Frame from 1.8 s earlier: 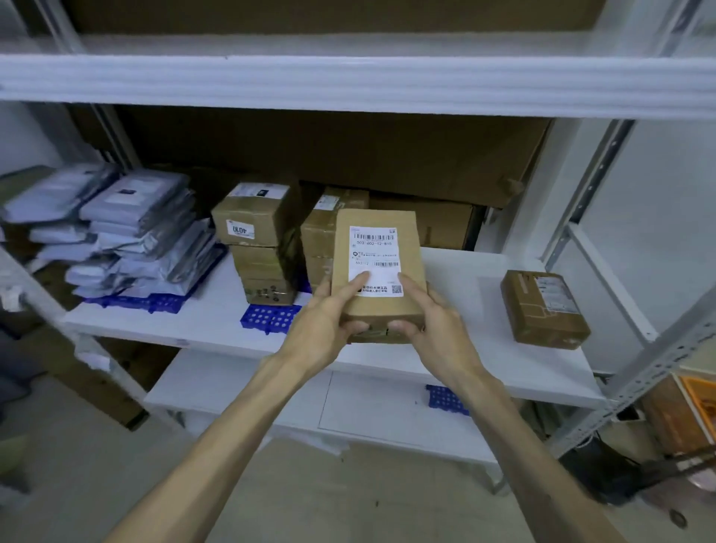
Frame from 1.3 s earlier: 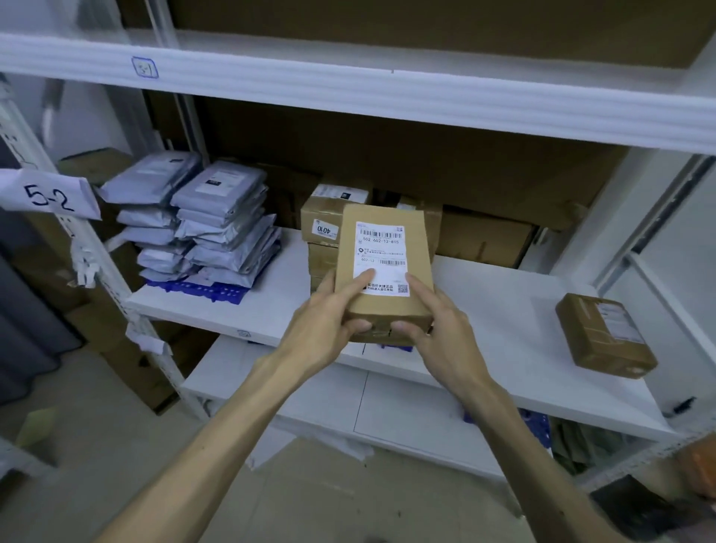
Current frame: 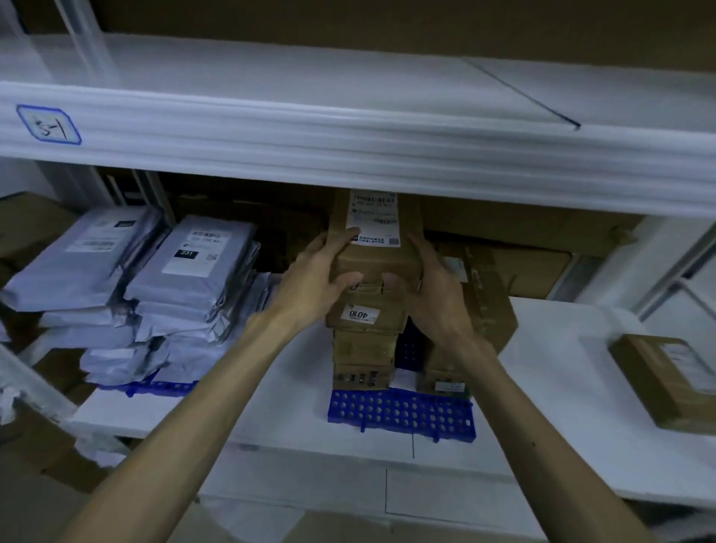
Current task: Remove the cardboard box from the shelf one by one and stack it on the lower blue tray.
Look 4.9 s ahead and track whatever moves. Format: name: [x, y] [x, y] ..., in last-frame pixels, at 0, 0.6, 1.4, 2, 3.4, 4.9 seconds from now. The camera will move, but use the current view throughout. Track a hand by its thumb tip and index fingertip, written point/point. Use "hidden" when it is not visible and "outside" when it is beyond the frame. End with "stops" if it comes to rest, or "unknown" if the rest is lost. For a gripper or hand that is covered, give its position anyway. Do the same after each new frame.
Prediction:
cardboard box marked 6-1: [375, 238] [376, 238] [380, 240] [360, 242] stops
brown cardboard box with white print and label marked 1-2: [669, 381] [669, 381] [669, 381] [669, 381] [669, 382] [588, 404]
left hand: [359, 271]/[357, 226] [365, 267]/[354, 221] [364, 304]/[355, 247] [482, 435]/[477, 375] outside [677, 471]/[681, 427]
right hand: [386, 273]/[408, 229] [387, 262]/[418, 223] [403, 291]/[432, 245] [519, 407]/[531, 359] outside outside/[699, 423]

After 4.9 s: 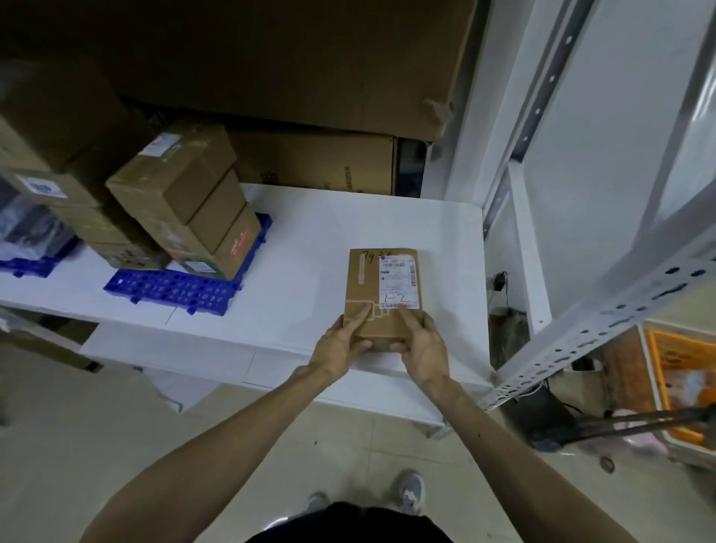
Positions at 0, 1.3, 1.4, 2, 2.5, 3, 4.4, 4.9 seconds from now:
brown cardboard box with white print and label marked 1-2: [384, 296] [182, 200] [161, 187] [131, 132] [140, 133] [134, 133] [125, 136] [125, 136]
left hand: [362, 344]/[373, 305] [121, 291]/[91, 222] [103, 272]/[68, 203] [68, 171]/[53, 118] [84, 165]/[77, 120] [84, 175]/[65, 124] [97, 205]/[89, 174] [104, 209]/[102, 180]
right hand: [399, 342]/[401, 303] [177, 287]/[183, 215] [155, 266]/[159, 197] [104, 174]/[113, 118] [115, 169]/[130, 121] [115, 175]/[133, 126] [118, 210]/[163, 174] [129, 215]/[166, 182]

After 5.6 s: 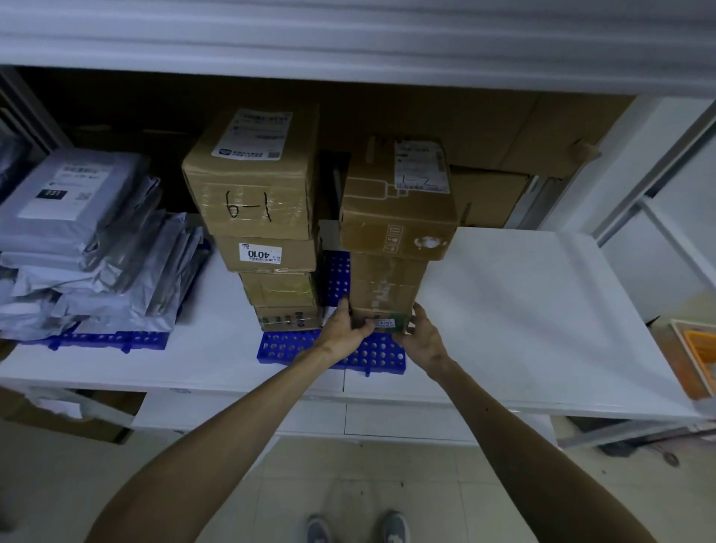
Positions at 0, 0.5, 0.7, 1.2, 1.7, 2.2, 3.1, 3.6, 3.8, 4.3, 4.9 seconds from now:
left hand: [376, 323]/[363, 301] [374, 324]/[363, 305] [361, 339]/[351, 314] [272, 342]/[252, 319] [266, 312]/[255, 275] [267, 306]/[258, 271] [258, 307]/[254, 270] [253, 272]/[229, 226] [253, 270]/[232, 223] [246, 253]/[225, 208] [234, 223]/[227, 199]
right hand: [388, 327]/[403, 304] [388, 330]/[405, 309] [396, 343]/[404, 326] [337, 337]/[343, 312] [297, 315]/[316, 286] [294, 315]/[306, 292] [286, 317]/[297, 294] [279, 273]/[312, 236] [279, 275]/[301, 241] [250, 251]/[290, 212] [272, 219]/[289, 197]

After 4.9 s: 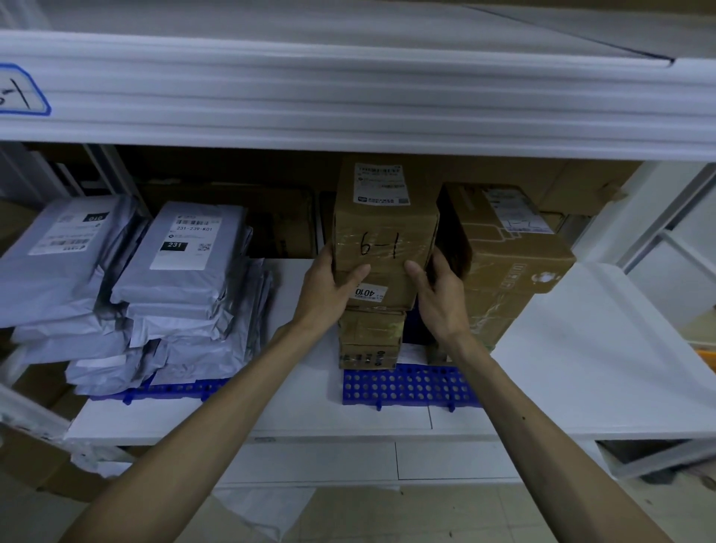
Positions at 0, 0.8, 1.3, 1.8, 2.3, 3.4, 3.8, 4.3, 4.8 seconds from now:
left hand: [366, 267]/[350, 245] [359, 274]/[349, 252] [332, 323]/[314, 302] [174, 375]/[171, 356] [166, 374]/[159, 353] [185, 365]/[172, 335] [141, 404]/[139, 381] [84, 387]/[63, 354] [87, 384]/[72, 360]
right hand: [410, 261]/[415, 241] [404, 284]/[414, 260] [393, 337]/[404, 316] [250, 389]/[269, 357] [214, 380]/[247, 339] [217, 381]/[245, 345] [173, 414]/[179, 387] [119, 398]/[130, 362] [115, 387]/[132, 366]

